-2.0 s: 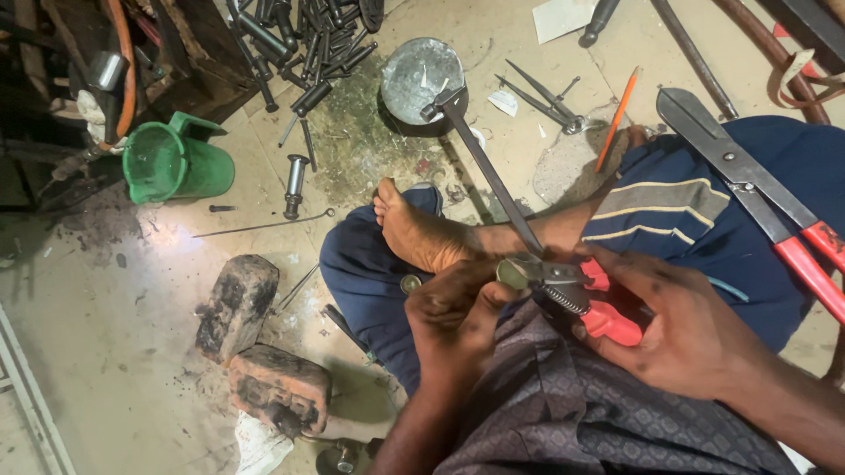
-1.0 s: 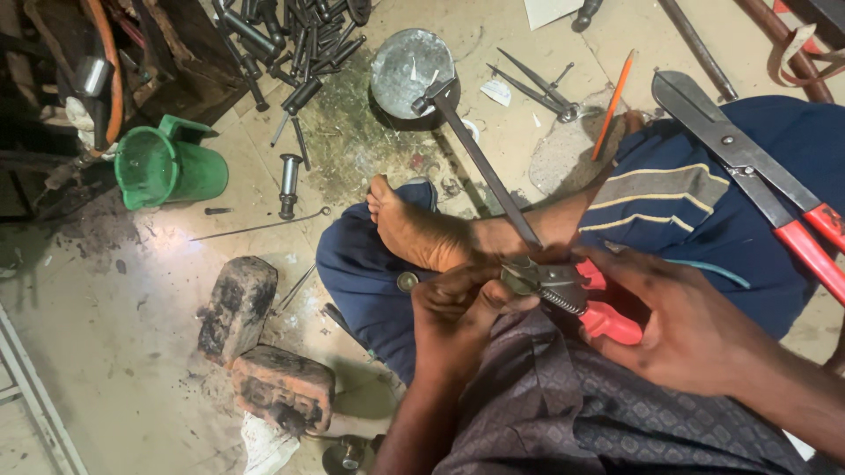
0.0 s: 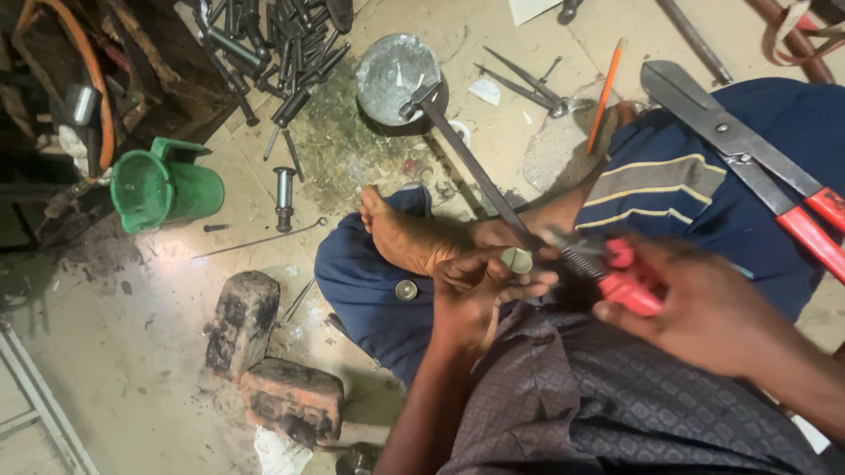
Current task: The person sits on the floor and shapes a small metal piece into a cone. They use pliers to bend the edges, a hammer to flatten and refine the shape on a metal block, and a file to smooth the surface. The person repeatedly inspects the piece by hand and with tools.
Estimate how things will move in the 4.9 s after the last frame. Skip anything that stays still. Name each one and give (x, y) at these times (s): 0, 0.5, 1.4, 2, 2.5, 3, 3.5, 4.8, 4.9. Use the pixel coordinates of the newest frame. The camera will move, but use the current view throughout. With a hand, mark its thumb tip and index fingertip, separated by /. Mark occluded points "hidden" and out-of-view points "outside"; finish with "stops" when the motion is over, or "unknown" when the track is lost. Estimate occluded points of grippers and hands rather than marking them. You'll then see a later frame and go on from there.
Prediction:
small metal cone: (516, 260) (549, 301) (585, 303) (511, 276) (418, 79) hidden hidden (359, 75) (359, 75)
red-handled spring pliers: (594, 261) (686, 237) (652, 221) stops
left hand: (502, 260)/(523, 260) (536, 312)/(548, 286) (571, 328)/(579, 286) (503, 286)/(440, 180) (332, 196)/(259, 183) (318, 196)/(288, 183) (332, 191)/(278, 174) stops
right hand: (601, 310)/(624, 241) (676, 299)/(755, 212) (617, 300)/(614, 275) (536, 286)/(514, 254) (412, 91)/(413, 68) (365, 84)/(345, 55) (364, 79)/(338, 64) (383, 42)/(371, 30) (383, 38)/(370, 25)

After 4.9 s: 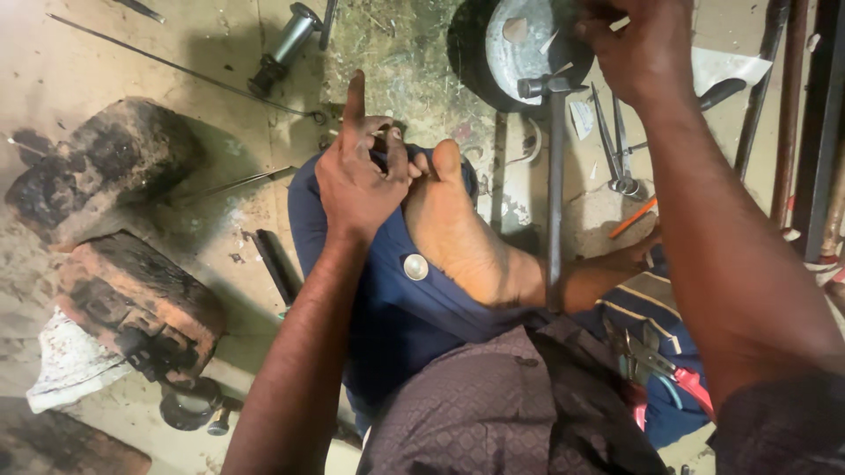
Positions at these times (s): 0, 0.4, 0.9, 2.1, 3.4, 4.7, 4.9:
small metal cone: (515, 29) (505, 45) (529, 31) stops
left hand: (393, 135)/(353, 77) (392, 132)/(353, 78) (392, 135)/(354, 77) (401, 137)/(358, 78) (416, 154)/(393, 115) (392, 137)/(356, 89) (390, 139)/(358, 88)
right hand: (578, 20)/outside (500, 34)/outside (608, 9)/outside (566, 66)/(582, 61) outside (573, 179)/(564, 171) (467, 191)/(449, 168)

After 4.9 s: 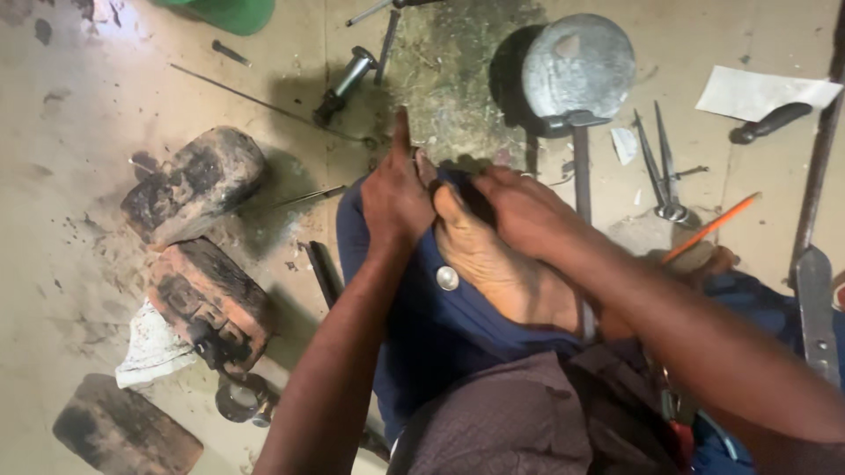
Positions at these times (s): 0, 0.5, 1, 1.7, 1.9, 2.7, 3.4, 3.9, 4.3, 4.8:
small metal cone: (566, 46) (566, 46) (566, 46) (566, 46) (566, 46) (566, 46) (566, 46) (566, 46) (558, 64) (546, 89)
small round metal dome cap: (448, 278) (448, 278) (448, 278) (443, 299) (470, 312) (638, 394) (618, 359) (546, 323) (437, 284) (414, 293)
small thin stick: (564, 184) (563, 163) (563, 136) hidden hidden hidden hidden hidden hidden hidden
left hand: (423, 158)/(395, 111) (428, 159)/(399, 107) (430, 161)/(405, 122) (453, 287)/(450, 261) (446, 292)/(447, 274) (607, 391)/(628, 362) (603, 369)/(621, 356) (539, 338)/(551, 310) (438, 292)/(440, 272) (432, 276)/(426, 251)
right hand: (497, 207)/(481, 185) (461, 155)/(468, 157) (573, 154)/(584, 140) outside outside (652, 456)/(669, 425) (645, 372)/(638, 357) (607, 322)/(605, 292) (568, 82)/(568, 33) (539, 107)/(540, 79)

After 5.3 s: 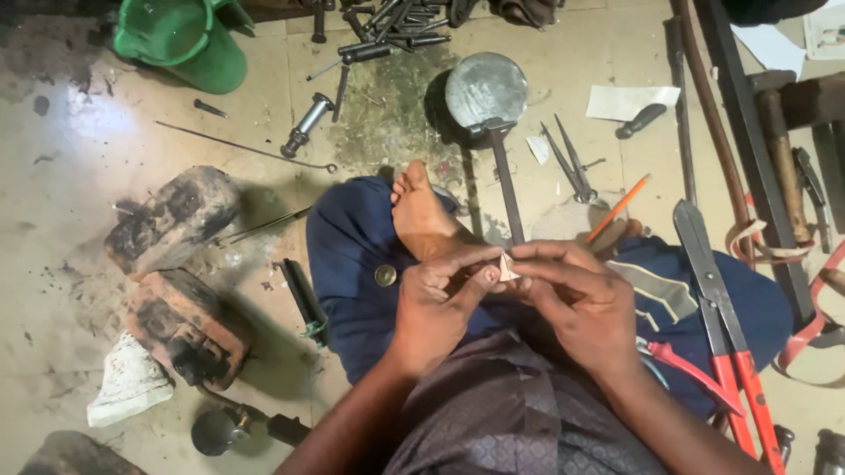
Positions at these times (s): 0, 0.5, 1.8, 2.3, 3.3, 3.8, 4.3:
small metal cone: (507, 268) (521, 290) (541, 311) (519, 306) (515, 312) (526, 306) (545, 312)
blue-handled pliers: (650, 363) (650, 363) (650, 363) (650, 363) (650, 363) (637, 343) (640, 341)
left hand: (495, 275)/(499, 251) (512, 304)/(511, 275) (541, 328)/(541, 307) (524, 325)/(517, 304) (514, 318)/(519, 297) (525, 315)/(536, 296) (548, 318)/(561, 296)
right hand: (528, 283)/(514, 265) (535, 305)/(533, 279) (548, 317)/(547, 293) (530, 314)/(525, 294) (654, 388)/(661, 356) (645, 385)/(669, 372) (632, 362)/(646, 351)

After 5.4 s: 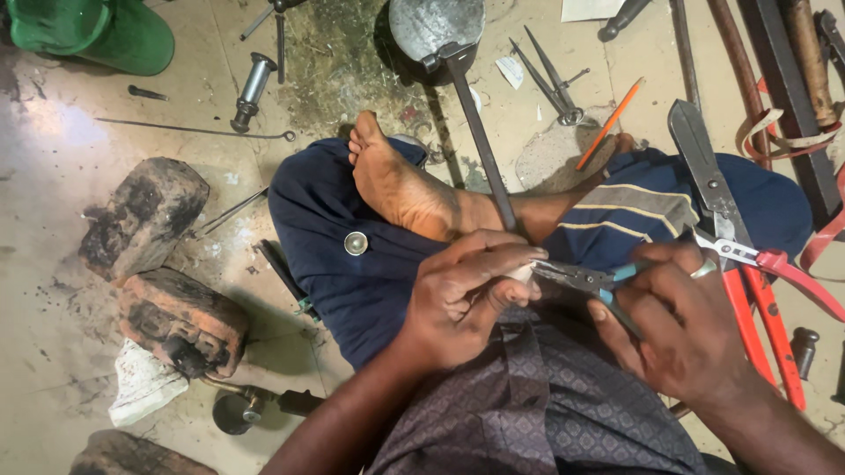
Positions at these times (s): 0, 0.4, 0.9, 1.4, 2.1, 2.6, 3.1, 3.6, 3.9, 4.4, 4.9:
small metal cone: (522, 273) (517, 263) (521, 274) (530, 289) (513, 273) (504, 267) (521, 303) (530, 316) (533, 317) (541, 322) (532, 331)
blue-handled pliers: (585, 280) (597, 265) (589, 269) (604, 256) (590, 270) (635, 238) (597, 291) (597, 309) (598, 305) (600, 310) (587, 314)
left hand: (527, 283)/(539, 250) (525, 275)/(533, 238) (530, 284)/(544, 247) (526, 292)/(540, 254) (519, 286)/(539, 251) (487, 263)/(531, 252) (508, 290)/(558, 278) (525, 314)/(570, 294) (526, 310)/(574, 293) (520, 327)/(577, 298) (531, 326)/(571, 309)
right hand: (596, 301)/(622, 300) (603, 293)/(634, 295) (589, 301)/(616, 299) (604, 284)/(630, 286) (590, 303)/(612, 298) (625, 283)/(656, 278) (622, 324)/(649, 305) (632, 338)/(658, 323) (644, 341)/(666, 322) (646, 345)/(669, 330) (634, 352)/(653, 335)

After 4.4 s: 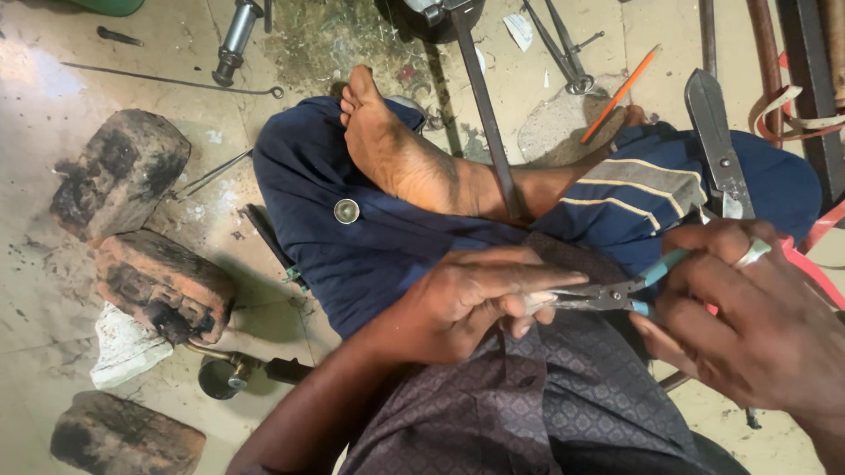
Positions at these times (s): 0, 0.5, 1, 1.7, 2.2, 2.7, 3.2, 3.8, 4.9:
small metal cone: (537, 302) (526, 311) (526, 321) (527, 331) (516, 282) (518, 289) (517, 298) stops
blue-handled pliers: (613, 297) (601, 301) (606, 313) (598, 325) (605, 288) (578, 298) (577, 307) (578, 306) (595, 301)
left hand: (514, 305)/(578, 278) (527, 305)/(570, 289) (527, 322)/(569, 304) (518, 331)/(558, 322) (519, 292)/(544, 255) (525, 302)/(548, 266) (525, 305)/(551, 272) (517, 306)/(547, 274) (523, 304)/(557, 275)
right hand: (641, 328)/(666, 314) (628, 334)/(650, 318) (646, 343)/(670, 324) (636, 355)/(660, 358) (626, 328)/(652, 318) (606, 331)/(632, 318) (606, 336)/(627, 326) (616, 345)/(633, 321) (641, 334)/(665, 315)

